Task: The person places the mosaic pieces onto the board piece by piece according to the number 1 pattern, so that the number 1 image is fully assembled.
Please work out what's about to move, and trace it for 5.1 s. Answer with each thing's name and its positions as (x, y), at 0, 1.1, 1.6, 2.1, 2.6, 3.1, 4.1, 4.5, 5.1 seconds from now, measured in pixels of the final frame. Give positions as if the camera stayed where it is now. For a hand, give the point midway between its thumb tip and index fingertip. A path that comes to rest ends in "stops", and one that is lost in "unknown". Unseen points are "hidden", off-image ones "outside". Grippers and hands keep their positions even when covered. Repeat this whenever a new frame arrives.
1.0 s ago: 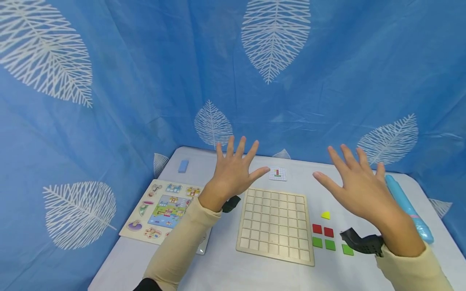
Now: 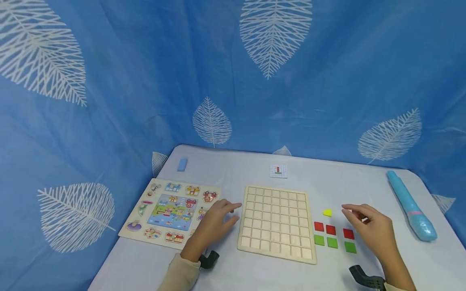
yellow triangle tile: (328, 213) (328, 213) (328, 212) (327, 211) (328, 212) (328, 212) (331, 201) (316, 197) (294, 197)
left hand: (241, 212) (246, 221) stops
right hand: (347, 209) (335, 215) (335, 215) (335, 214) (335, 214) (335, 214) (338, 203) (322, 198) (300, 198)

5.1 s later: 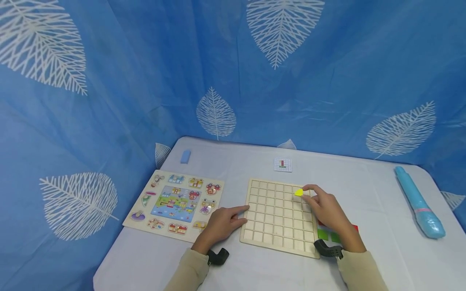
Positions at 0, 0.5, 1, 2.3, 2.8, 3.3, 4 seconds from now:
yellow triangle tile: (299, 192) (286, 191) (274, 189) (271, 192) stops
right hand: (304, 193) (290, 191) (279, 190) (275, 194) (275, 194) (275, 194) (278, 191)

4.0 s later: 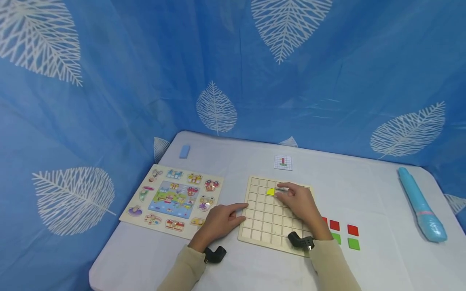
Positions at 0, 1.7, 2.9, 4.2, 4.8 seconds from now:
red square tile: (324, 221) (324, 221) (323, 221) (322, 212) (310, 205)
right hand: (278, 190) (326, 220) (329, 223) (327, 214) (315, 207)

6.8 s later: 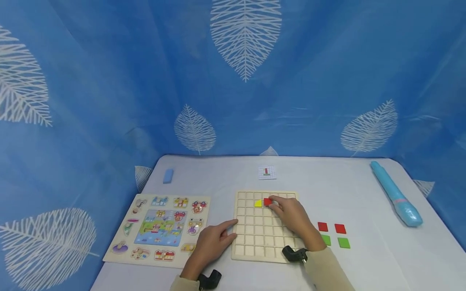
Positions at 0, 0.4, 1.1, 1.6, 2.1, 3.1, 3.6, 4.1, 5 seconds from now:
right hand: (270, 203) (270, 204) (270, 204) (270, 203) (272, 203) (328, 221) (326, 226) stops

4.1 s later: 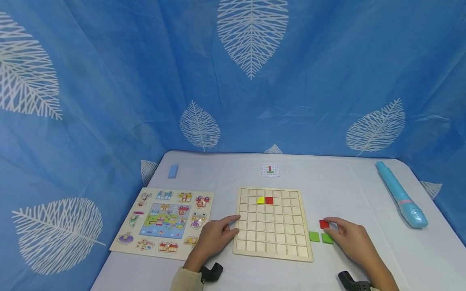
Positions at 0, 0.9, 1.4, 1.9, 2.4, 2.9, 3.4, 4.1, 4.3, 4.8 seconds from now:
red square tile: (324, 224) (323, 223) (322, 219) (310, 211) (282, 209) (271, 208) stops
right hand: (327, 226) (328, 226) (325, 222) (312, 213) (284, 210) (272, 210) stops

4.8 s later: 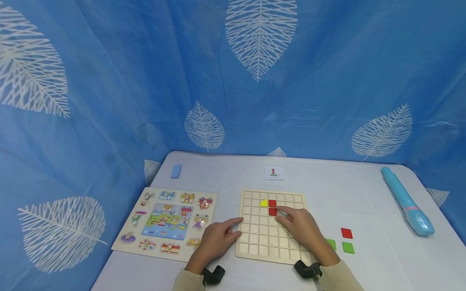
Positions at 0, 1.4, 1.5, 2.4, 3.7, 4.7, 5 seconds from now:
red square tile: (347, 233) (347, 233) (346, 233) (346, 233) (307, 228) (275, 219) (273, 220)
right hand: (278, 214) (349, 231) (351, 232) (352, 235) (307, 229) (274, 220) (272, 221)

